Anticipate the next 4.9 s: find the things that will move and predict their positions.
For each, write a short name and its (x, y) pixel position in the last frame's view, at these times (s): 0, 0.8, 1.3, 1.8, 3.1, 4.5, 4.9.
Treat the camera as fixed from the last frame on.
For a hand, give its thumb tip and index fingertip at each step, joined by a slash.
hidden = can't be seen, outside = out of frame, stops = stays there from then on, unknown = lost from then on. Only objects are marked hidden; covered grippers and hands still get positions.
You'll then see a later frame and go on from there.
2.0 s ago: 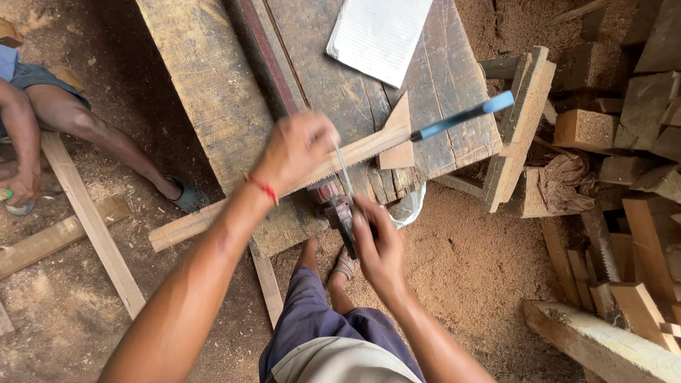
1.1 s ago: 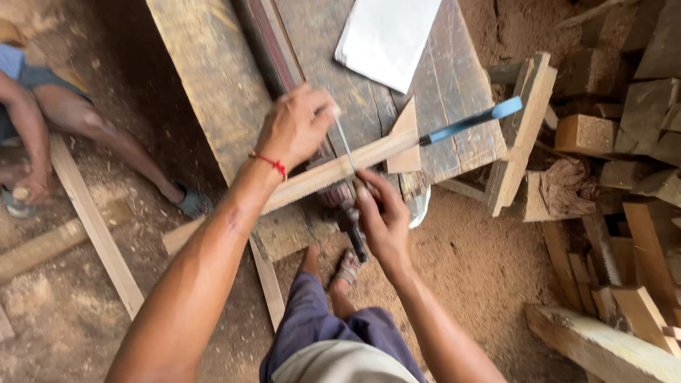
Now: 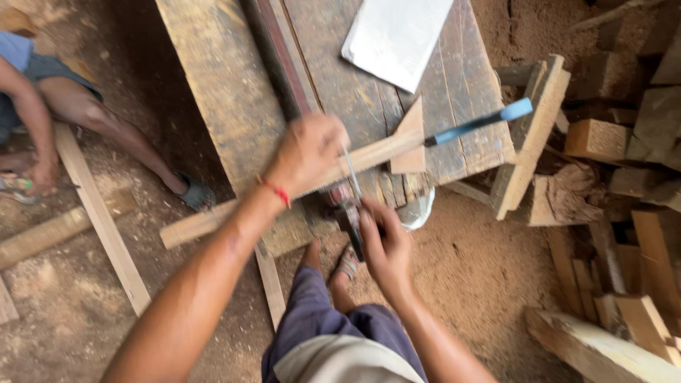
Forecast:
thin metal file with wooden handle: (354, 179) (355, 166) (351, 164) (350, 178) (356, 162) (355, 184) (349, 165)
left hand: (343, 133)/(336, 142) (343, 118)/(337, 121) (340, 116)/(334, 117) (337, 137)/(335, 145) (340, 114)/(334, 115) (342, 132)/(335, 143) (337, 120)/(327, 125)
right hand: (363, 219)/(365, 200) (363, 207)/(367, 184) (359, 201)/(362, 180) (362, 220)/(363, 201) (367, 204)/(371, 182) (365, 214)/(365, 196) (362, 207)/(366, 186)

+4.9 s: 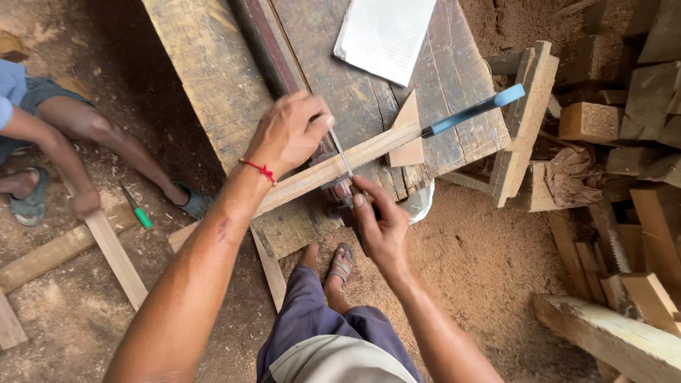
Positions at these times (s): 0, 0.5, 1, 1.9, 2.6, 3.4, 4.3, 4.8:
thin metal file with wooden handle: (345, 161) (350, 153) (345, 163) (348, 173) (355, 187) (342, 148) (341, 173) (345, 147)
left hand: (331, 117)/(321, 122) (331, 107)/(325, 110) (330, 120)/(323, 121) (335, 134)/(329, 141) (339, 147)/(334, 147) (327, 103)/(322, 107) (328, 129)/(320, 134) (331, 103)/(324, 115)
right hand: (361, 202)/(364, 181) (360, 198)/(362, 176) (361, 198)/(361, 177) (362, 219)/(364, 200) (364, 214)/(365, 194) (358, 191)/(358, 171) (356, 215)/(357, 194) (358, 197)/(360, 175)

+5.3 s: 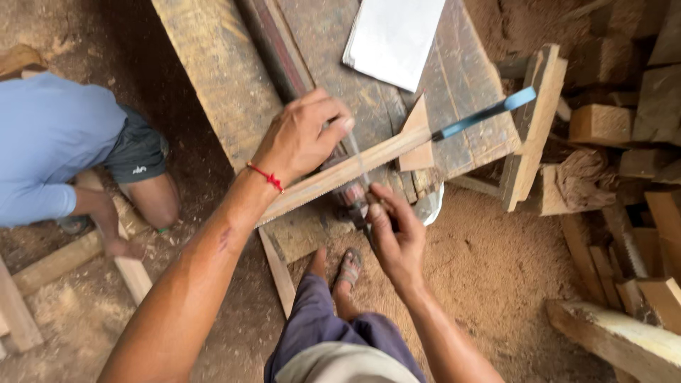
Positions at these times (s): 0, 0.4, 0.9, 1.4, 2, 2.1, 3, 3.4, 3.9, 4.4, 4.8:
thin metal file with wooden handle: (362, 168) (362, 191) (362, 196) (356, 175) (352, 178) (364, 207) (358, 167) (352, 180) (361, 207) (354, 181) (357, 165)
left hand: (342, 116)/(337, 125) (349, 154)/(345, 158) (347, 147)/(340, 149) (342, 131)/(336, 140) (340, 135)/(333, 141) (348, 156)/(344, 161) (336, 114)/(330, 125) (339, 146)/(339, 151) (343, 152)/(343, 158) (341, 138)/(337, 140) (334, 113)/(331, 121)
right hand: (371, 200)/(373, 179) (370, 225)/(371, 206) (371, 230)/(374, 209) (369, 220)/(372, 199) (364, 221)/(369, 199) (372, 239)/(377, 217) (365, 201)/(369, 177) (360, 218)/(364, 197) (369, 237)/(371, 213) (367, 227)/(369, 204) (364, 205)/(368, 180)

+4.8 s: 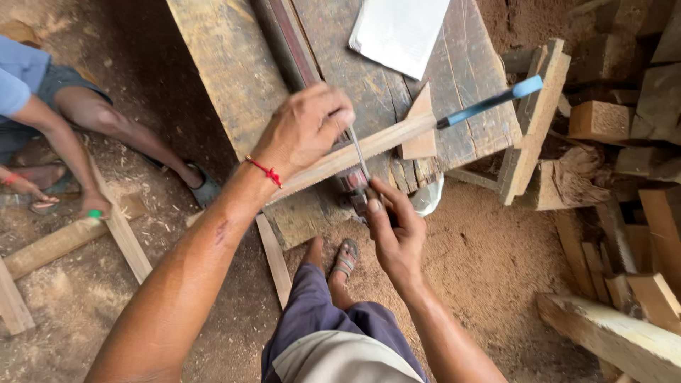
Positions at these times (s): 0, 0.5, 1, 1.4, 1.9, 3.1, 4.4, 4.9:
thin metal file with wooden handle: (363, 165) (355, 172) (350, 173) (352, 187) (348, 168) (346, 169) (356, 192) (345, 171)
left hand: (343, 114)/(339, 121) (339, 125)/(335, 128) (341, 146)/(334, 149) (337, 138)/(334, 141) (337, 119)/(333, 124) (337, 125)/(333, 131) (340, 142)/(338, 142) (331, 123)/(326, 130)
right hand: (369, 204)/(373, 180) (367, 208)/(370, 186) (361, 218)/(364, 198) (361, 228)/(364, 206) (361, 209)/(365, 186) (361, 216)/(363, 193) (363, 234)/(366, 211) (357, 215)/(359, 191)

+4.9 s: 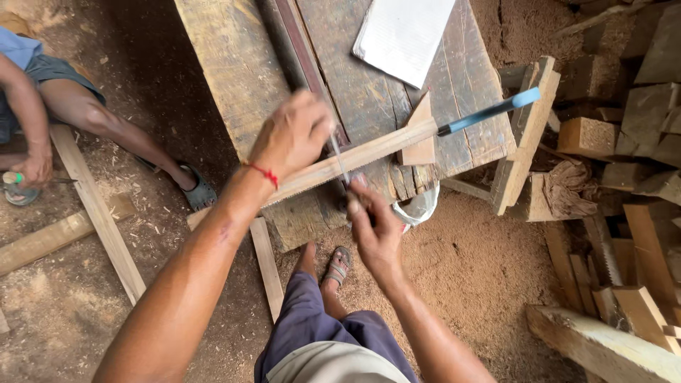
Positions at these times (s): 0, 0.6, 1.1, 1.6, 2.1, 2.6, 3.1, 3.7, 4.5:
thin metal file with wooden handle: (344, 168) (343, 170) (351, 158) (341, 192) (348, 160) (343, 164) (348, 160) (348, 157) (346, 174)
left hand: (332, 120)/(326, 127) (333, 123)/(327, 131) (334, 114)/(328, 123) (334, 146)/(333, 144) (333, 121)/(328, 120) (331, 126)/(326, 127) (332, 116)/(327, 117) (330, 116)/(325, 118) (334, 132)/(330, 137)
right hand: (355, 211)/(357, 188) (353, 213)/(357, 191) (358, 201)/(361, 179) (355, 230)/(356, 211) (358, 202)/(359, 180) (355, 207)/(355, 185) (360, 203)/(362, 179) (357, 199)/(359, 175) (359, 218)/(360, 197)

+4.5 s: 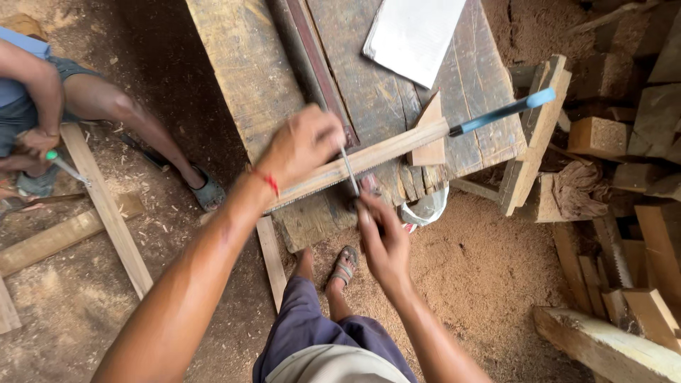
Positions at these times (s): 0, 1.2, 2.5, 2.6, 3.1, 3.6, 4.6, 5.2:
thin metal file with wooden handle: (352, 178) (349, 181) (360, 199) (354, 174) (357, 203) (347, 183) (340, 168) (342, 167)
left hand: (341, 135)/(336, 140) (337, 138)/(334, 141) (345, 146)/(343, 151) (342, 143)/(342, 148) (341, 155)/(338, 156) (336, 134)/(333, 139) (327, 124)/(318, 131) (334, 121)/(325, 129)
right hand: (365, 221)/(366, 201) (360, 224)/(361, 203) (367, 230)/(369, 208) (362, 214)/(362, 193) (364, 231)/(365, 209) (358, 225)/(359, 202) (352, 209)/(354, 188) (354, 212)/(356, 190)

